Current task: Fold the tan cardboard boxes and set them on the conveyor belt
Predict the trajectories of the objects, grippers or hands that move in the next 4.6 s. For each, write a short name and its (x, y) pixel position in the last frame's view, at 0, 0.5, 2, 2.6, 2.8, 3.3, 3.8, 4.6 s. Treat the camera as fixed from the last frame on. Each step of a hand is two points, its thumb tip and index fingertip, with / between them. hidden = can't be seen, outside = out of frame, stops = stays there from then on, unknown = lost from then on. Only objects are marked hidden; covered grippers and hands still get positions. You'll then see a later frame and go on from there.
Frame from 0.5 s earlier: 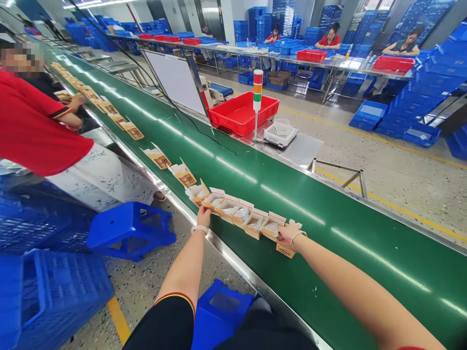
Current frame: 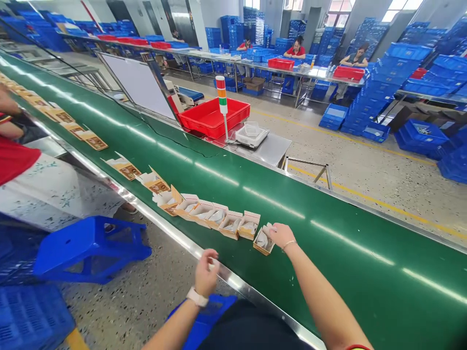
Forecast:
tan cardboard box: (264, 240) (377, 318) stops
tan cardboard box: (248, 227) (248, 227) (286, 268) (299, 297) (304, 293) (359, 301) stops
tan cardboard box: (231, 225) (231, 225) (231, 225) (231, 225) (231, 225) (282, 259) (291, 291) (305, 317)
left hand: (216, 261)/(214, 256) (276, 274)/(278, 260) (270, 286)/(271, 270) (291, 289)/(284, 278) (280, 285)/(275, 279) (273, 286)/(272, 266) (284, 299)/(286, 299) (302, 316)/(300, 296)
right hand: (274, 234)/(273, 233) (293, 285)/(297, 283) (282, 276)/(286, 258) (292, 293)/(302, 283) (287, 292)/(308, 280) (282, 278)/(282, 263) (287, 303)/(291, 287) (308, 307)/(309, 301)

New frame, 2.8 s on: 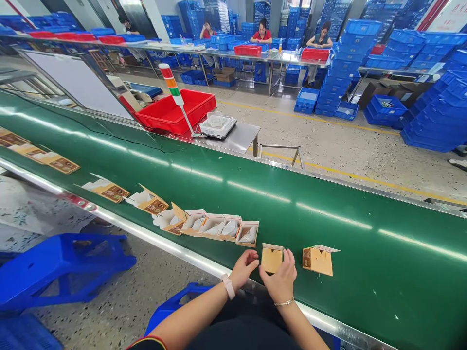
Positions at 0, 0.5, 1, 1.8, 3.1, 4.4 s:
tan cardboard box: (272, 259) (318, 253) stops
tan cardboard box: (247, 234) (261, 237) (269, 262) (281, 281) (302, 289) (363, 279)
tan cardboard box: (231, 228) (231, 228) (231, 228) (231, 228) (231, 228) (396, 330)
left hand: (259, 260)/(256, 256) (253, 261)/(251, 244) (263, 270)/(266, 270) (280, 281)/(280, 266) unknown
right hand: (267, 264)/(284, 250) (261, 253)/(261, 240) (267, 274)/(270, 259) (285, 272)/(287, 268) (295, 292)/(314, 279) (331, 301)/(328, 303)

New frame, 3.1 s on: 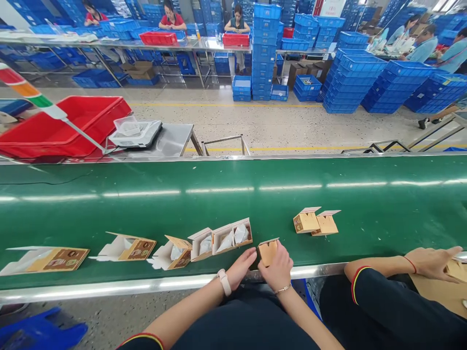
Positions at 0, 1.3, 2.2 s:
tan cardboard box: (269, 253) (309, 223) (309, 223)
tan cardboard box: (242, 233) (286, 248) (303, 227)
right hand: (263, 258)/(276, 240) (290, 250)/(290, 253) (293, 235)/(301, 226)

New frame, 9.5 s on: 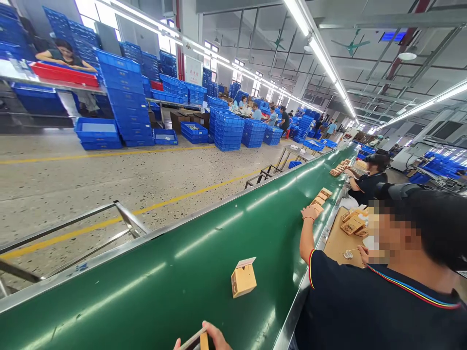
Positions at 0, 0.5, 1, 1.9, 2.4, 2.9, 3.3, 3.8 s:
tan cardboard box: hidden (206, 335) (218, 320) (252, 269) stops
tan cardboard box: hidden outside outside (197, 315) (234, 329) (240, 323) (251, 295) (257, 279)
tan cardboard box: hidden hidden hidden (177, 347) (177, 347) (177, 347) (177, 347) (221, 286)

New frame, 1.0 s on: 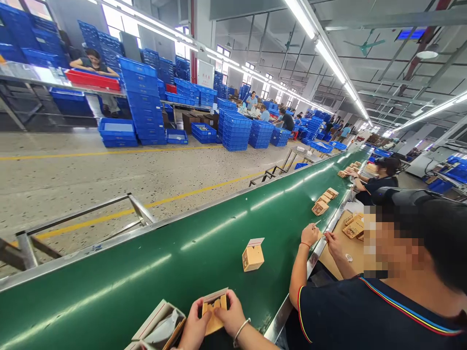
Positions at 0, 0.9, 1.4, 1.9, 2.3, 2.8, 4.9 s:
tan cardboard box: (214, 311) (250, 265) (250, 265) (250, 265) (250, 265) (250, 265) hidden
tan cardboard box: (162, 326) (192, 302) (226, 321) (234, 316) (246, 290) (254, 276) hidden
tan cardboard box: hidden (175, 333) (175, 333) (175, 333) (175, 333) (218, 279) (289, 247)
left hand: (212, 308)/(205, 301) outside unknown
right hand: (214, 311)/(218, 298) (195, 318)/(192, 286) (229, 336)/(229, 312) (240, 308)/(244, 297) (246, 305)/(251, 284) (229, 280)/(214, 268) unknown

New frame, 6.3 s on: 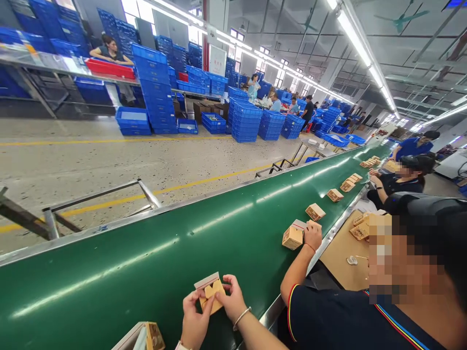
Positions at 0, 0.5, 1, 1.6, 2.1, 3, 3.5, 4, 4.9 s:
tan cardboard box: (210, 294) (221, 277) (231, 268) stops
tan cardboard box: (146, 338) (146, 338) (162, 315) (202, 330) (217, 316) (251, 262) stops
tan cardboard box: outside outside outside outside outside (211, 286) (225, 271) (246, 255) (259, 241)
tan cardboard box: hidden outside outside outside outside outside (170, 277) (186, 286) (225, 308)
left hand: (209, 295)/(200, 293) (223, 279)/(217, 273) outside (209, 312)/(208, 315) unknown
right hand: (212, 294)/(221, 280) (224, 277)/(228, 269) (192, 322)/(182, 294) (215, 306)/(215, 297) (217, 305)/(231, 283) (258, 240)/(258, 235) (253, 250)/(255, 240) (234, 272)/(240, 255) (239, 270)/(238, 264)

